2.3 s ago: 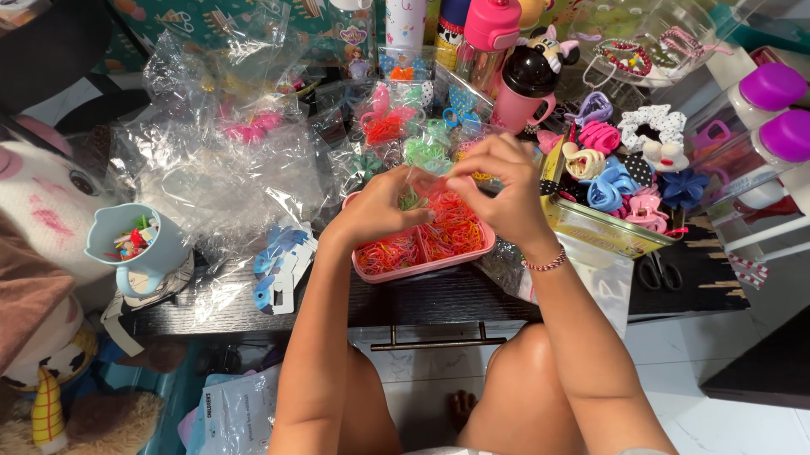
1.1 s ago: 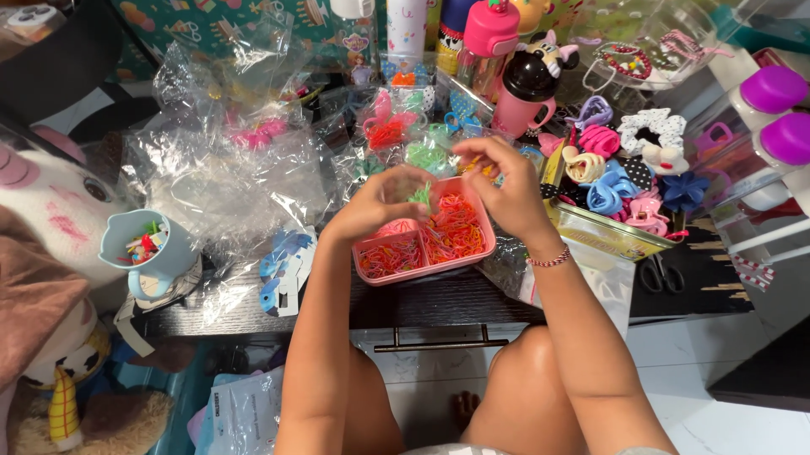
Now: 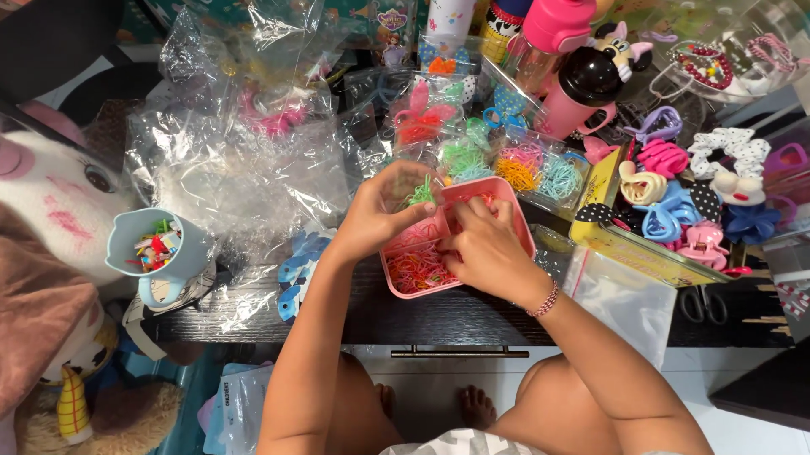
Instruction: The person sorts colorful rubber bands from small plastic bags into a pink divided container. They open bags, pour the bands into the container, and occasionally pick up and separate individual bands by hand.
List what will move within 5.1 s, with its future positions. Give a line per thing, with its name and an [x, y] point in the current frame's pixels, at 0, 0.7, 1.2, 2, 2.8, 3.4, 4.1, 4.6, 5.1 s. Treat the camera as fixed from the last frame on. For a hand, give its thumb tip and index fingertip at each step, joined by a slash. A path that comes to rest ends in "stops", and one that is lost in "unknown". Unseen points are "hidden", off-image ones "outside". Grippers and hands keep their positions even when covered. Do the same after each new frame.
small clear bag of green rubber bands: [421, 191] [424, 198] [433, 208] [449, 221] [416, 190] [421, 194] [433, 210] [436, 212] [439, 214]
left hand: [434, 205]/[433, 169] [440, 212]/[440, 178] [446, 223]/[449, 191] [461, 239]/[466, 207] [433, 204]/[428, 169] [434, 206]/[433, 172] [445, 230]/[450, 199] stops
right hand: [447, 263]/[447, 256] [460, 249]/[464, 251] [495, 242]/[489, 247] [527, 199]/[524, 191] [464, 244]/[461, 239] [445, 263]/[446, 258] [479, 244]/[481, 240] [464, 250]/[464, 250] [480, 241]/[482, 237]

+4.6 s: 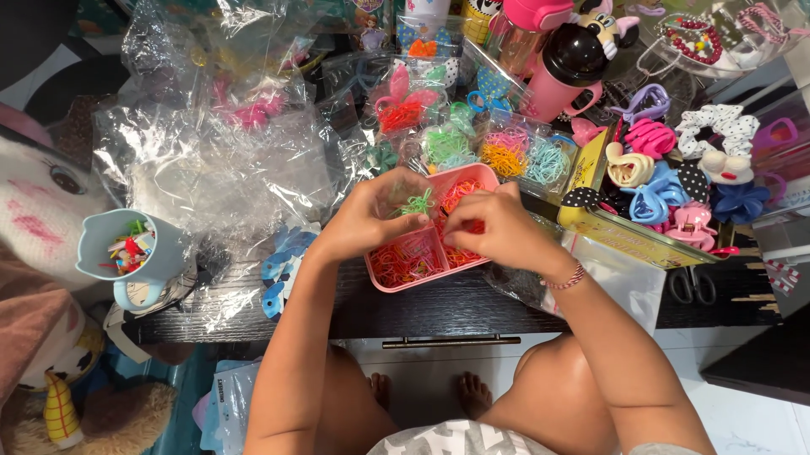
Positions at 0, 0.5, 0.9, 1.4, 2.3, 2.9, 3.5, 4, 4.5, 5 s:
small clear bag of green rubber bands: [416, 202] [420, 204] [419, 200] [441, 178] [425, 147] [421, 153] [425, 157] stops
single green rubber band: hidden hidden [474, 205] [452, 136] hidden hidden hidden hidden hidden hidden
left hand: [426, 221]/[430, 190] [427, 222]/[432, 193] [428, 218]/[433, 188] [454, 196]/[457, 162] [441, 169]/[442, 135] [437, 172]/[437, 138] [439, 174]/[439, 144] [437, 176]/[439, 144] stops
right hand: [447, 240]/[448, 239] [464, 230]/[466, 225] [485, 199]/[473, 190] [458, 133]/[462, 126] [398, 270]/[390, 262] [398, 256]/[402, 252] [387, 275]/[385, 268] [397, 242]/[397, 244] [466, 219]/[465, 224] [390, 271]/[386, 269]

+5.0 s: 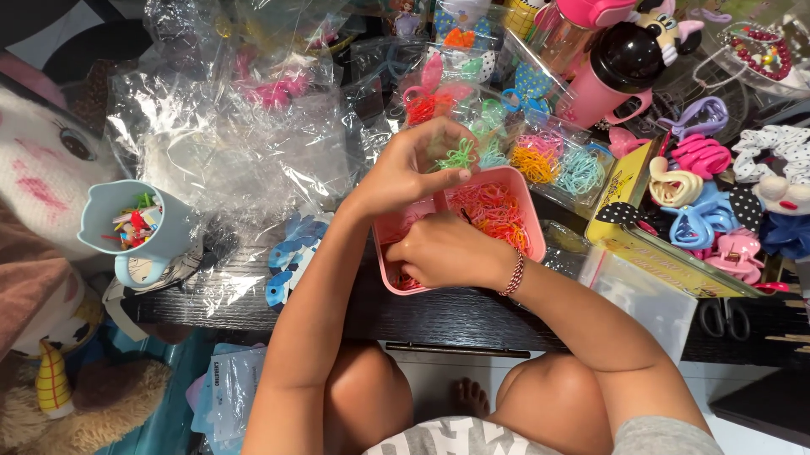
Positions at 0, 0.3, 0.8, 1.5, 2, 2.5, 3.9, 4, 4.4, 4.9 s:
small clear bag of green rubber bands: [458, 154] [458, 156] [460, 158] [454, 151] [455, 152] [456, 150] [451, 139] [451, 140] [453, 144] [457, 151]
left hand: [471, 177]/[476, 141] [471, 178]/[476, 142] [473, 179]/[480, 145] [466, 168]/[469, 138] [469, 168]/[472, 133] [469, 170]/[474, 135] [465, 154]/[467, 121] [467, 156]/[469, 123] [468, 160]/[471, 126] [473, 171]/[477, 137]
right hand: [406, 268]/[401, 266] [405, 269]/[399, 270] [495, 135]/[496, 130] [468, 213]/[460, 218] [404, 265]/[406, 260] [420, 231]/[424, 228] [445, 236]/[434, 237] [432, 242]/[430, 245] [422, 277]/[438, 264] [484, 187]/[484, 182]

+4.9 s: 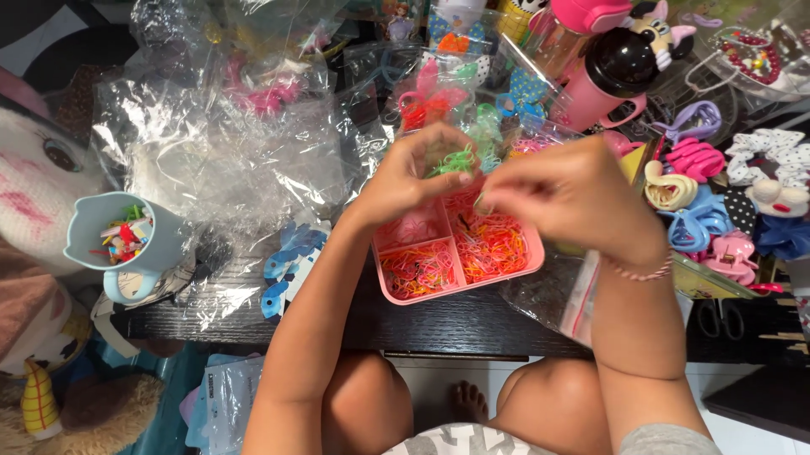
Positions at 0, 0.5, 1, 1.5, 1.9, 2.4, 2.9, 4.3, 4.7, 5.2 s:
small clear bag of green rubber bands: [454, 161] [459, 170] [437, 139] [445, 143] [457, 166] [462, 175] [438, 137] [444, 145] stops
single green rubber band: hidden hidden hidden [470, 204] [533, 117] hidden hidden hidden hidden hidden
left hand: [470, 180]/[474, 146] [475, 190]/[478, 165] [454, 148]/[449, 120] [460, 159]/[459, 130] [473, 185]/[475, 160] [477, 195]/[480, 168] [449, 145]/[446, 122] [461, 156]/[460, 124] stops
right hand: [484, 199]/[484, 194] [486, 135]/[492, 119] [463, 215]/[474, 209] [479, 199]/[472, 198] [536, 109]/[536, 113] [486, 124]/[503, 126] [510, 215]/[494, 199] [502, 205]/[478, 187] [504, 191]/[484, 200] [469, 207]/[469, 207]

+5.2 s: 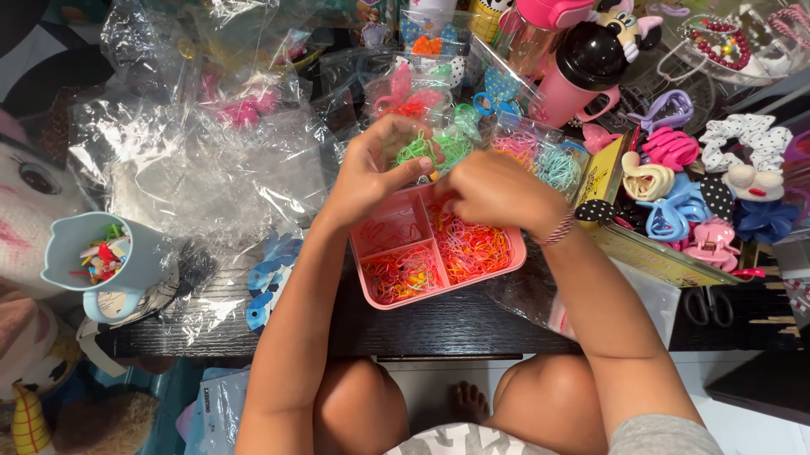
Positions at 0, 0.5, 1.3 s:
right hand: [448, 210]/[448, 209] [430, 222]/[429, 220] [470, 196]/[470, 202]

